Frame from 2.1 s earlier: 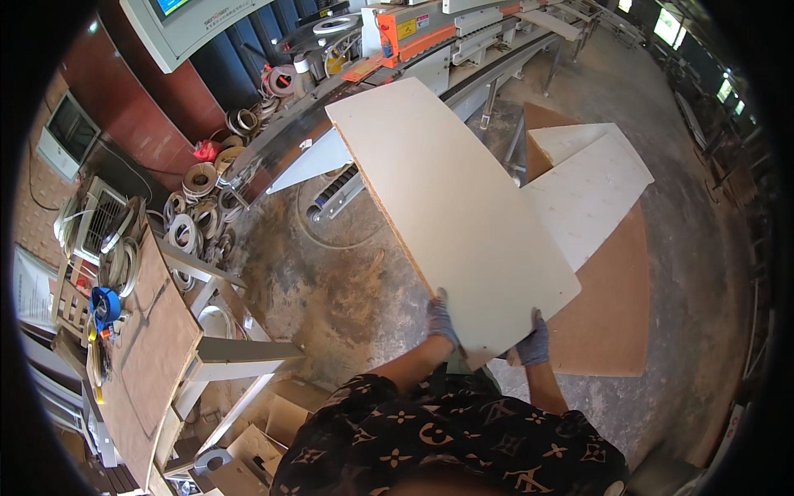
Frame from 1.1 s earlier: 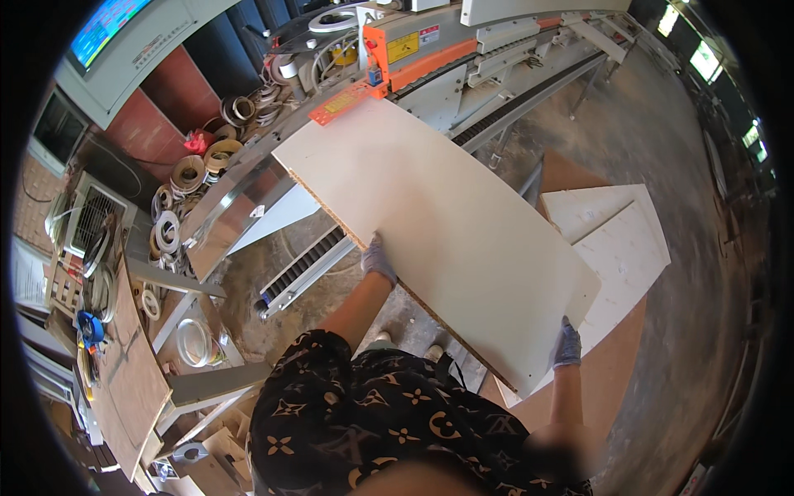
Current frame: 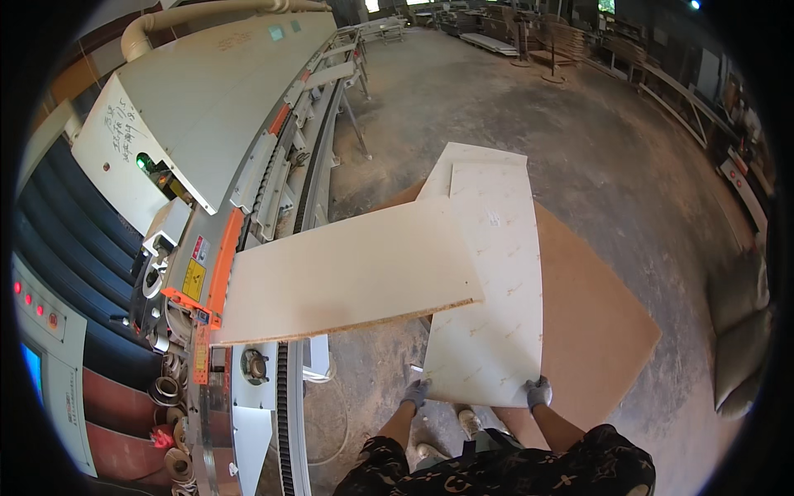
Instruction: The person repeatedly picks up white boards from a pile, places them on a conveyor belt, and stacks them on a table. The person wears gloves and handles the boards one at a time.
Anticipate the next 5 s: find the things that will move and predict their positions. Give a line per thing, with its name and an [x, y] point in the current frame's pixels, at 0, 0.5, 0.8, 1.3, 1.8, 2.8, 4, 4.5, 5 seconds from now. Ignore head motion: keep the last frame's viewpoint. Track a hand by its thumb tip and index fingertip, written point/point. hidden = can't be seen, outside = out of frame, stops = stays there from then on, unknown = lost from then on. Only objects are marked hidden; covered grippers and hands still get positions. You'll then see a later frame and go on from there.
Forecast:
long white board with edge groove: [494, 279] [481, 324] [495, 338] [506, 356] [470, 379] [368, 403] [361, 368] [381, 326] [365, 279]
left hand: [427, 377]/[420, 380] [400, 430]/[394, 421] [423, 465]/[420, 440] [446, 490]/[455, 471] [363, 475]/[361, 465] [272, 461]/[235, 473] [244, 410]/[254, 406] [239, 370]/[236, 374] [419, 368]/[415, 349]
right hand: [526, 382]/[536, 378] [493, 449]/[501, 439] [443, 454]/[446, 444] [503, 419]/[499, 421] [484, 442]/[476, 443] [553, 377]/[543, 376] [499, 391]/[489, 394] [476, 341]/[472, 344] [501, 404]/[499, 407]

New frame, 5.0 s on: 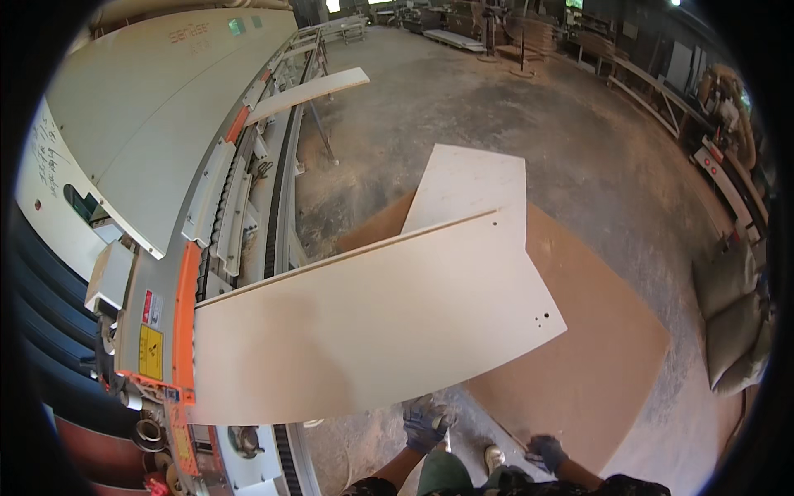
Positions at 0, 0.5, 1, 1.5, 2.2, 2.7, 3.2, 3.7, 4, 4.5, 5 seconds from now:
short wide white board: [471, 186] [479, 177] [479, 272] [490, 352] outside outside [553, 474] outside outside outside [338, 475]
left hand: [448, 419]/[442, 401] [411, 313]/[396, 299] [410, 310]/[391, 295] [407, 472]/[402, 467] outside outside outside outside outside outside [252, 495]/[260, 491]
right hand: [533, 438]/[530, 441] [532, 353]/[541, 350] [514, 319]/[530, 310] [539, 462]/[552, 449] [636, 452]/[593, 431] [629, 477]/[629, 465] [536, 492]/[535, 484] [584, 442]/[568, 440] [535, 473]/[521, 474] outside outside

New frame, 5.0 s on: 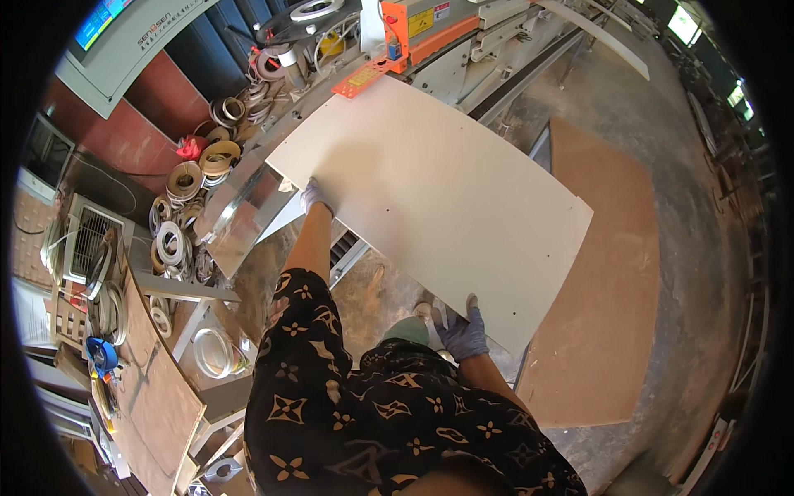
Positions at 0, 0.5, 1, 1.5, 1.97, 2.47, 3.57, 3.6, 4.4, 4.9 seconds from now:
short wide white board: [434, 201] [445, 194] [466, 165] [500, 125] [534, 116] [506, 64] stops
brown-topped wheeled cart: [598, 279] [598, 279] [598, 279] [598, 279] [598, 279] [615, 249] [627, 202] [628, 204] [650, 164] [657, 138]
left hand: [314, 176]/[319, 182] [330, 164]/[333, 176] [351, 161]/[335, 152] [349, 140]/[343, 141] [513, 135]/[508, 115] [550, 220]/[533, 196] [571, 240]/[561, 219] [572, 239]/[560, 219] [615, 184]/[620, 166] [628, 156]/[631, 145]
right hand: [475, 295]/[461, 293] [488, 278]/[474, 280] [517, 247]/[506, 248] [550, 324]/[547, 322] [575, 350]/[576, 350] [539, 285]/[560, 273] [609, 250]/[622, 258] [610, 260]/[623, 269] [663, 247]/[670, 259] [676, 205]/[675, 215]

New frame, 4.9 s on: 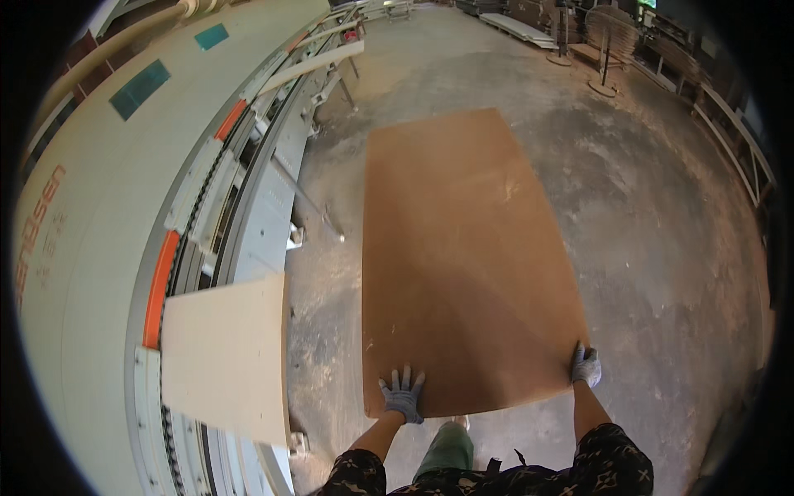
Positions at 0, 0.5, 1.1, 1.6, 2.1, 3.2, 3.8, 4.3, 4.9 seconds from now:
brown-topped wheeled cart: [465, 254] [450, 152] [431, 85] [421, 58] [413, 46] [401, 24] [393, 18] [388, 15] [384, 12]
left hand: [424, 419]/[422, 373] [412, 257]/[412, 222] [406, 133]/[404, 118] [402, 90]/[401, 81] [399, 63]/[397, 58] [392, 34]/[391, 32] [386, 26]/[385, 25] [381, 22]/[380, 21] [378, 20]/[377, 19]
right hand: [580, 343]/[587, 351] [544, 206]/[552, 217] [497, 114]/[508, 117] [470, 77]/[481, 79] [455, 60]/[462, 63] [432, 30]/[434, 32] [418, 21]/[421, 24] [411, 19]/[414, 21] [403, 14]/[406, 16]

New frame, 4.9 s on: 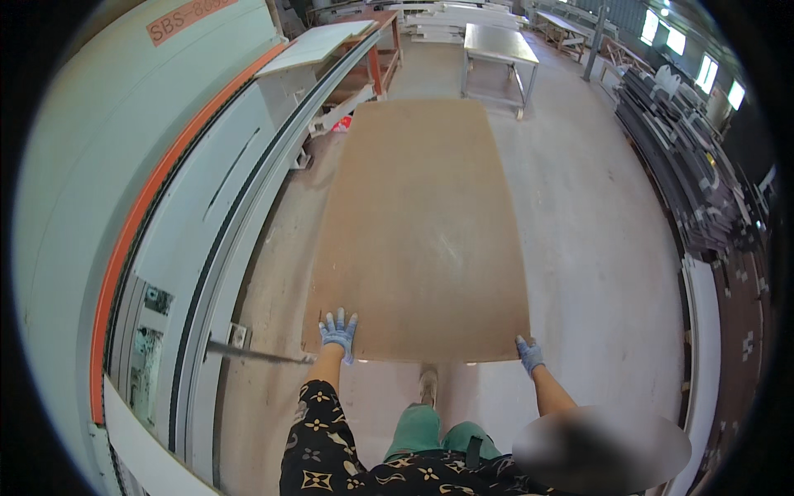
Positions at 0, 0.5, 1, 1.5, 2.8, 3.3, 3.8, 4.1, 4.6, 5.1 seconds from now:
brown-topped wheeled cart: [419, 226] [430, 160] [448, 115] [444, 97] [427, 69] [414, 88] [426, 89] [438, 65] stops
square white panel with slot: [301, 55] [301, 55] [301, 55] [301, 55] [301, 55] [301, 55] [301, 55] [301, 55] [322, 59] [326, 48]
left hand: [350, 359]/[353, 313] [443, 265]/[425, 245] [496, 211]/[474, 202] [499, 140]/[481, 139] [439, 65]/[441, 73] [434, 82]/[425, 87] [457, 80]/[452, 86] [433, 51]/[427, 54] [367, 27]/[368, 29] [362, 20]/[364, 23]
right hand: [516, 337]/[523, 336] [516, 298]/[516, 295] [588, 187]/[586, 187] [597, 178]/[597, 181] [484, 55]/[484, 57] [447, 51]/[448, 54] [405, 35]/[404, 37] [383, 17]/[380, 16] stops

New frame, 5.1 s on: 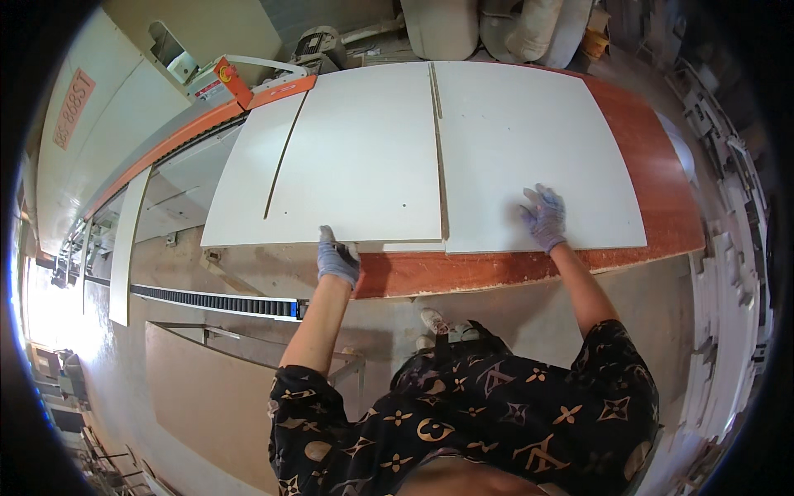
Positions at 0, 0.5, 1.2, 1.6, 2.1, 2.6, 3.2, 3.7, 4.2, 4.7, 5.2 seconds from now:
long white board: [128, 242] [128, 242] [128, 242] [128, 242] [128, 242] [128, 242] [128, 242] [284, 238] [302, 251] [306, 319] [311, 306]
square white panel with slot: [337, 159] [369, 153] [485, 168] [509, 158] [573, 188] [626, 197] [637, 185] [630, 165] [630, 165] hidden hidden
plain white panel: [540, 155] [564, 157] [602, 167] [612, 160] [624, 182] [648, 212] hidden hidden hidden hidden hidden
left hand: [322, 223]/[335, 228] [327, 234]/[343, 228] [419, 206]/[383, 186] [419, 177]/[379, 173] [530, 205]/[498, 193] [603, 217]/[584, 207] [494, 285]/[463, 281] [314, 335]/[324, 325] [309, 400]/[315, 384] [306, 469]/[304, 452] [301, 440]/[299, 423]
right hand: [519, 209]/[529, 188] [471, 178]/[466, 180] [628, 206]/[631, 203] [626, 199]/[627, 200] [661, 224]/[661, 223] [695, 232]/[692, 231] [633, 182]/[632, 172] [497, 221]/[491, 204] [408, 137]/[409, 116] [381, 128]/[393, 134] [404, 113]/[406, 117]

